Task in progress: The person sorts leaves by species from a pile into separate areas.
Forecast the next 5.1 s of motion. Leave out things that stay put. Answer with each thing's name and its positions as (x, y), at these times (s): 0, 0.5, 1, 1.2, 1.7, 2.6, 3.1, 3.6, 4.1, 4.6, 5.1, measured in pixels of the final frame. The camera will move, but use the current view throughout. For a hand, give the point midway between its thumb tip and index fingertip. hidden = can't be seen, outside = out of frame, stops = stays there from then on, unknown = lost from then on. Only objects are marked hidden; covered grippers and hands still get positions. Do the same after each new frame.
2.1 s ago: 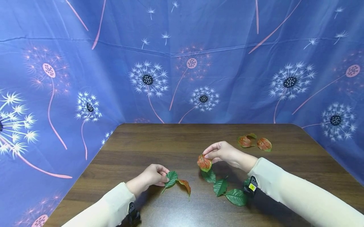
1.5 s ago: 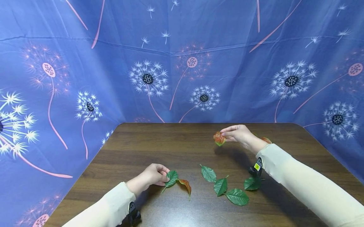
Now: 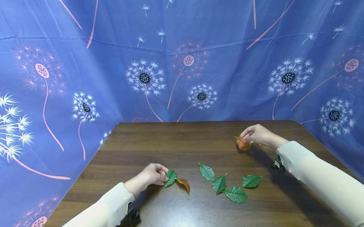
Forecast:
red-orange leaf with green edge: (243, 143) (254, 140) (257, 146) stops
right hand: (247, 140) (260, 136) (262, 142) (262, 142) (262, 132) (252, 125) (235, 130) (211, 142) (196, 155) (187, 171) (183, 180)

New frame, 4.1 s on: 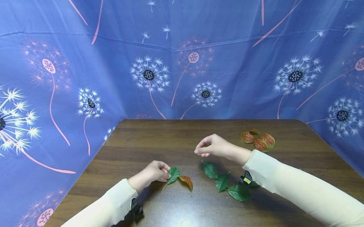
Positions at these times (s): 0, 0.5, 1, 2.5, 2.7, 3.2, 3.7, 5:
curled orange leaf with yellowish underside: (187, 182) (187, 182) (188, 183) (192, 169) (199, 163) (213, 144) (225, 133) (264, 127)
right hand: (200, 153) (190, 168) (187, 177) (195, 164) (202, 158) (219, 142) (233, 132) (275, 125)

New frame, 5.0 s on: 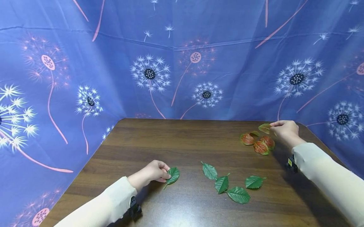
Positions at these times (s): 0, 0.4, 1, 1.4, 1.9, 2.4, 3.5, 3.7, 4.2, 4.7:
right hand: (276, 128) (279, 130) (277, 135) (278, 132) (279, 130) (277, 128) (246, 135) (242, 138) (234, 148) (229, 160)

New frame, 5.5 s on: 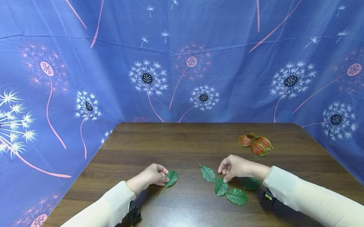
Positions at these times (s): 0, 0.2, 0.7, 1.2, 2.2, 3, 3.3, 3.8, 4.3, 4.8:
green leaf: (221, 187) (222, 188) (218, 185) (212, 171) (207, 142) (203, 137) stops
right hand: (226, 180) (228, 183) (229, 181) (225, 172) (218, 148) (212, 142) (211, 142) (212, 140) (215, 138) (216, 140)

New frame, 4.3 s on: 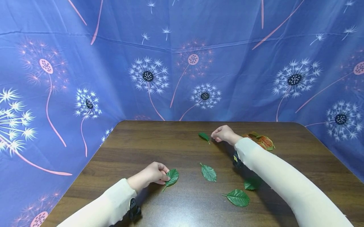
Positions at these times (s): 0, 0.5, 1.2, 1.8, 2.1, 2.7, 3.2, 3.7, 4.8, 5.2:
serrated green leaf: (209, 173) (209, 173) (209, 173) (209, 173) (208, 174) (207, 173) (208, 159) (212, 150) (215, 149) (215, 149)
right hand: (216, 137) (218, 140) (213, 160) (214, 173) (213, 174) (212, 174) (213, 160) (217, 150) (222, 144) (226, 142)

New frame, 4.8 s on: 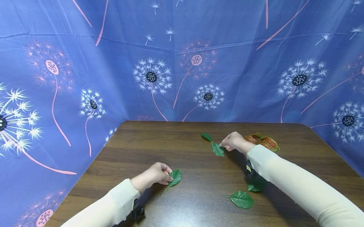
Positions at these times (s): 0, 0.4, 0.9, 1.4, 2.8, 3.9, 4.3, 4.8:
green leaf: (256, 185) (256, 185) (256, 185) (256, 185) (258, 186) (244, 170) (238, 156) (227, 138)
right hand: (225, 145) (229, 143) (233, 143) (246, 155) (263, 183) (255, 172) (248, 159) (236, 142)

